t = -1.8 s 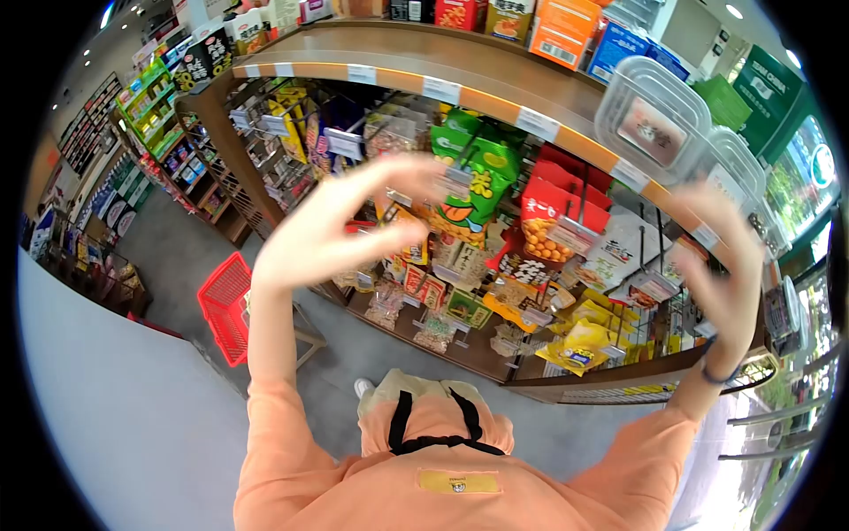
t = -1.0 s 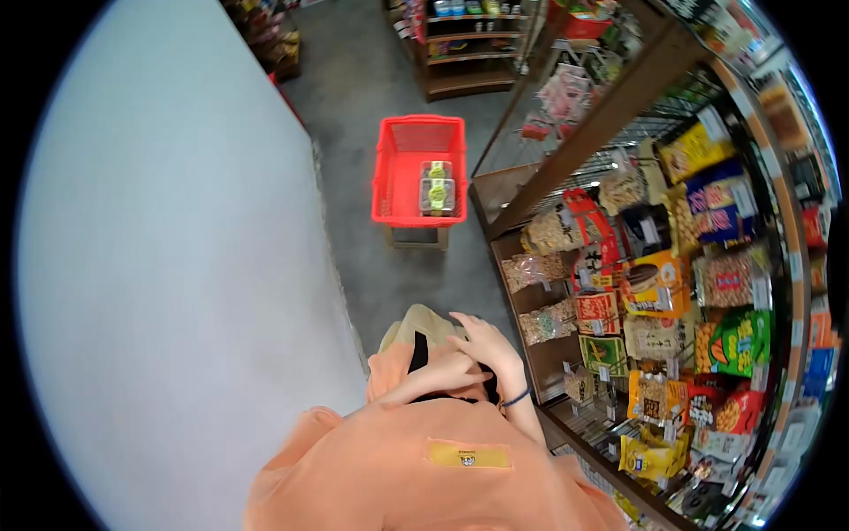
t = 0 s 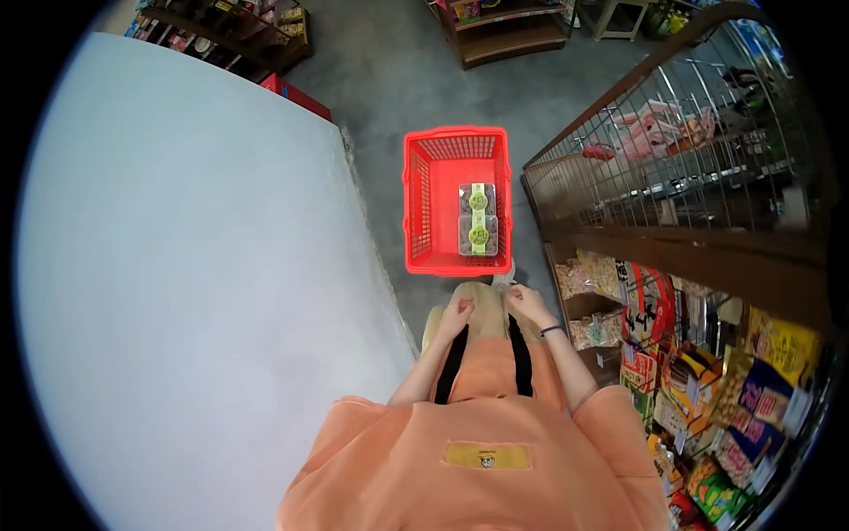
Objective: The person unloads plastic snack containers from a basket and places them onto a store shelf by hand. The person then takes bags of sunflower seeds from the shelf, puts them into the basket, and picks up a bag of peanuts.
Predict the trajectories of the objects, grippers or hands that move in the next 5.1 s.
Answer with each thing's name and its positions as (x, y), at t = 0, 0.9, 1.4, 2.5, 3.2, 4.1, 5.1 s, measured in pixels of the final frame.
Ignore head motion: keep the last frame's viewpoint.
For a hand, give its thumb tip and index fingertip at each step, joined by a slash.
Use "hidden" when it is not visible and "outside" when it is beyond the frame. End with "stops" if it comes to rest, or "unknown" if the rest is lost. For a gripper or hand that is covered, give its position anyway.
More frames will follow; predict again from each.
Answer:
clear snack box with green label: (478, 235) (479, 236) (469, 226) (536, 411) outside hidden hidden
left hand: (472, 305)/(470, 298) (465, 234)/(463, 232) (465, 232)/(458, 228) (486, 430)/(508, 375) outside unknown
right hand: (508, 297)/(513, 288) (483, 237)/(498, 223) (475, 235)/(490, 215) (540, 445)/(583, 424) outside unknown

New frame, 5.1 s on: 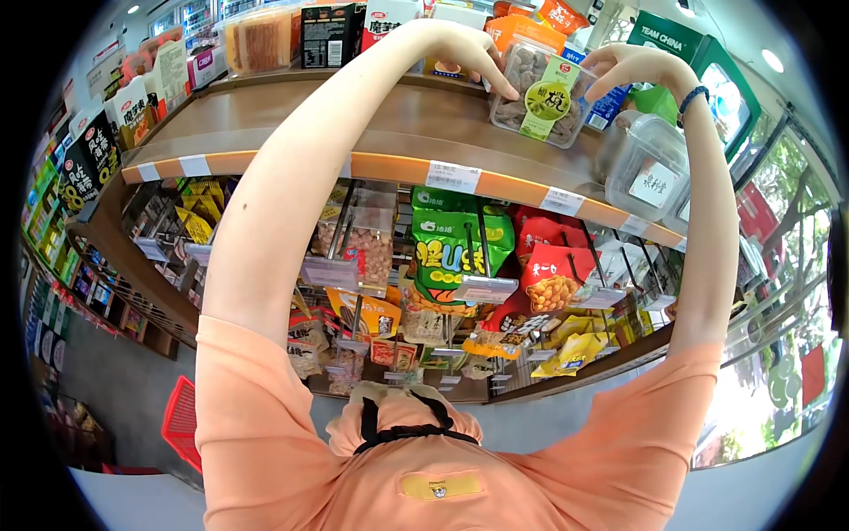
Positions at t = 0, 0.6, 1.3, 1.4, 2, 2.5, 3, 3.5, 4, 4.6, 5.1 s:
left hand: (511, 103)/(495, 75) (515, 104)/(489, 69) (312, 480)/(304, 448) (343, 492)/(330, 469) outside/(381, 524) (303, 528)/(291, 519) (220, 518)/(212, 512) (204, 493)/(200, 487) (221, 446)/(223, 446) (224, 436)/(225, 437) (210, 439)/(211, 439)
right hand: (594, 97)/(586, 64) (596, 97)/(590, 61) (666, 359)/(649, 353) (613, 382)/(598, 379) (418, 479)/(416, 481) (331, 441)/(330, 441) (259, 496)/(258, 493) (230, 449)/(230, 446) (219, 424)/(226, 415) (220, 423)/(226, 413) (209, 429)/(215, 417)

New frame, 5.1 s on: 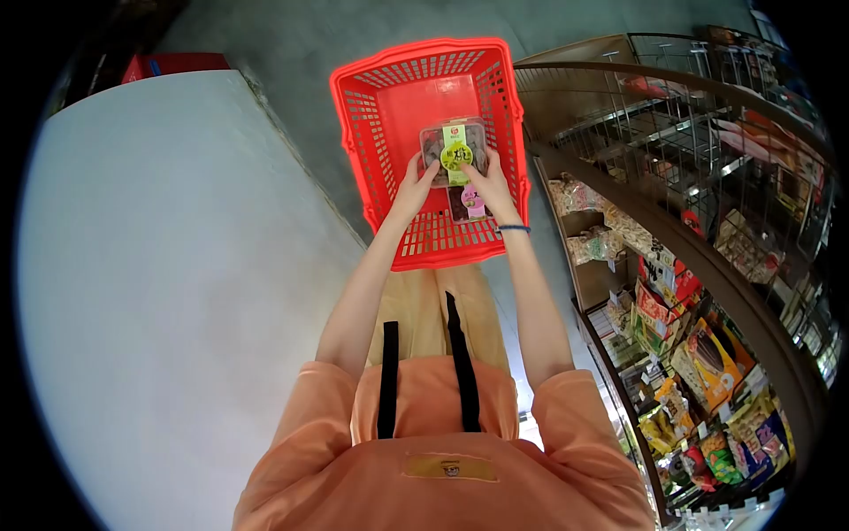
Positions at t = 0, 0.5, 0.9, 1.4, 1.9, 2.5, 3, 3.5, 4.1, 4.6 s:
clear snack box with green label: (455, 153) (474, 316) (500, 437) (556, 494) (608, 529) outside outside (733, 518) (728, 525) outside
left hand: (437, 166)/(423, 152) (443, 348)/(424, 304) (468, 460)/(481, 417) (534, 504)/(560, 481) outside/(623, 524) outside unknown
right hand: (462, 163)/(480, 147) (499, 326)/(509, 307) (517, 434)/(533, 405) (555, 489)/(579, 476) (607, 519)/(626, 515) outside unknown

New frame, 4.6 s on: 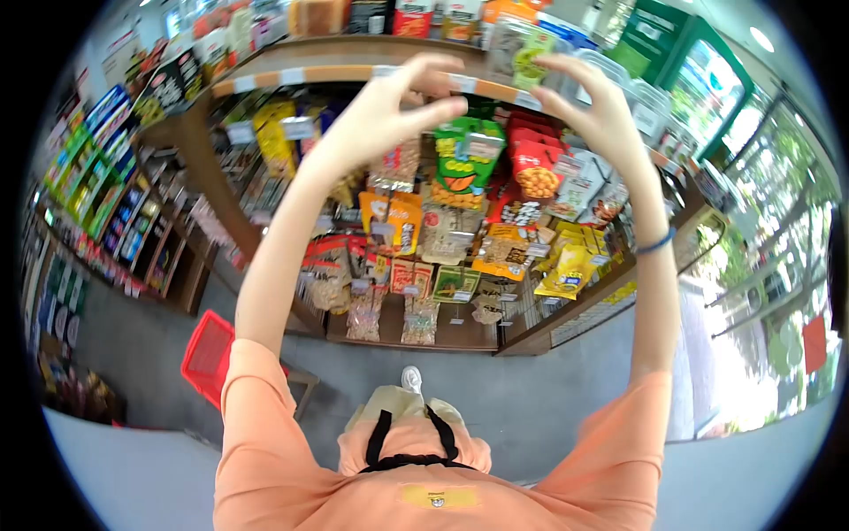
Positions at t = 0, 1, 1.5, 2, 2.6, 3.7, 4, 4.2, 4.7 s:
clear snack box with green label: (246, 358) (246, 358) (246, 358) (244, 360) (248, 368) (211, 378) (232, 376) (271, 370) (427, 340)
left hand: (460, 111)/(455, 73) (263, 403)/(258, 398) (234, 383)/(234, 384) (239, 371)/(241, 377) (240, 371)/(244, 383) (201, 391)/(196, 380) (213, 393)/(213, 368) (243, 384)/(246, 353) (378, 359)/(386, 299)
right hand: (541, 94)/(545, 62) (241, 380)/(245, 371) (247, 359)/(252, 357) (245, 361)/(252, 349) (251, 366)/(254, 357) (220, 376)/(221, 356) (247, 379)/(250, 355) (290, 382)/(296, 347) (466, 353)/(473, 300)

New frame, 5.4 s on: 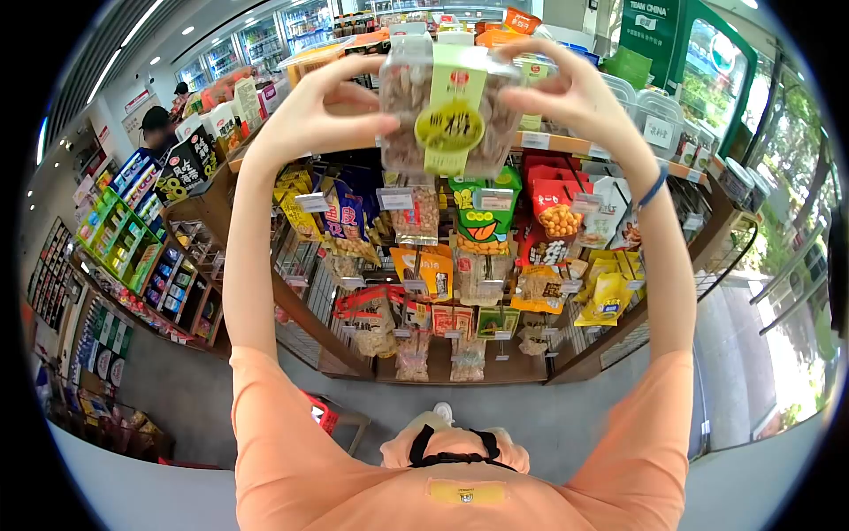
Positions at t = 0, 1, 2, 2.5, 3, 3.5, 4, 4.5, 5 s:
clear snack box with green label: (450, 113) (445, 88) (458, 89) stops
left hand: (394, 116)/(394, 58) (408, 93)/(410, 69) (424, 95)/(417, 70) (419, 100)/(407, 51) (361, 369)/(369, 340) (396, 438)/(390, 427) (299, 438)/(299, 437) (303, 424)/(302, 432) (301, 422)/(310, 425)
right hand: (510, 87)/(508, 49) (467, 68)/(477, 52) (488, 69)/(489, 53) (478, 60)/(473, 37) (448, 342)/(436, 329) (402, 438)/(395, 432) (318, 427)/(318, 421) (306, 420)/(316, 403) (316, 421)/(318, 406)

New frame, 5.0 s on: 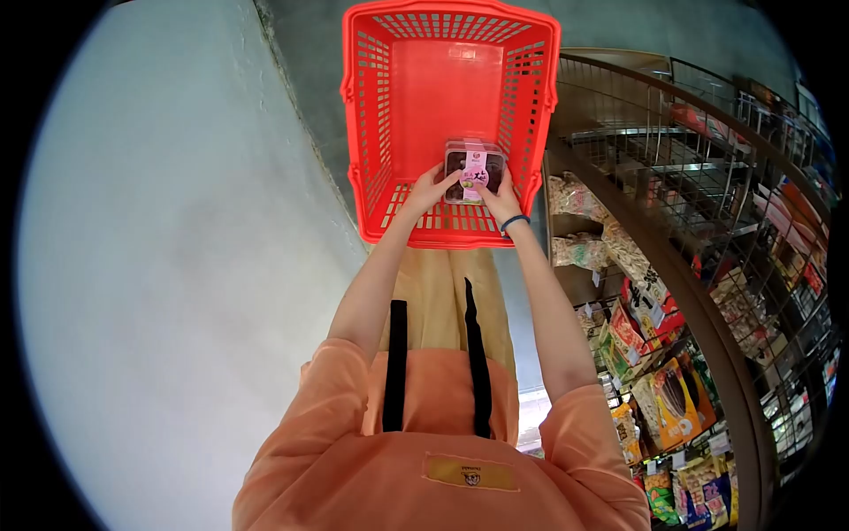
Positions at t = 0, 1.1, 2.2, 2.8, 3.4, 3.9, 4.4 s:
clear snack box with pink label: (474, 173) (455, 289) outside hidden outside outside outside
left hand: (460, 171)/(454, 163) (411, 312)/(402, 253) outside unknown
right hand: (474, 183)/(498, 161) (486, 320)/(510, 288) outside unknown

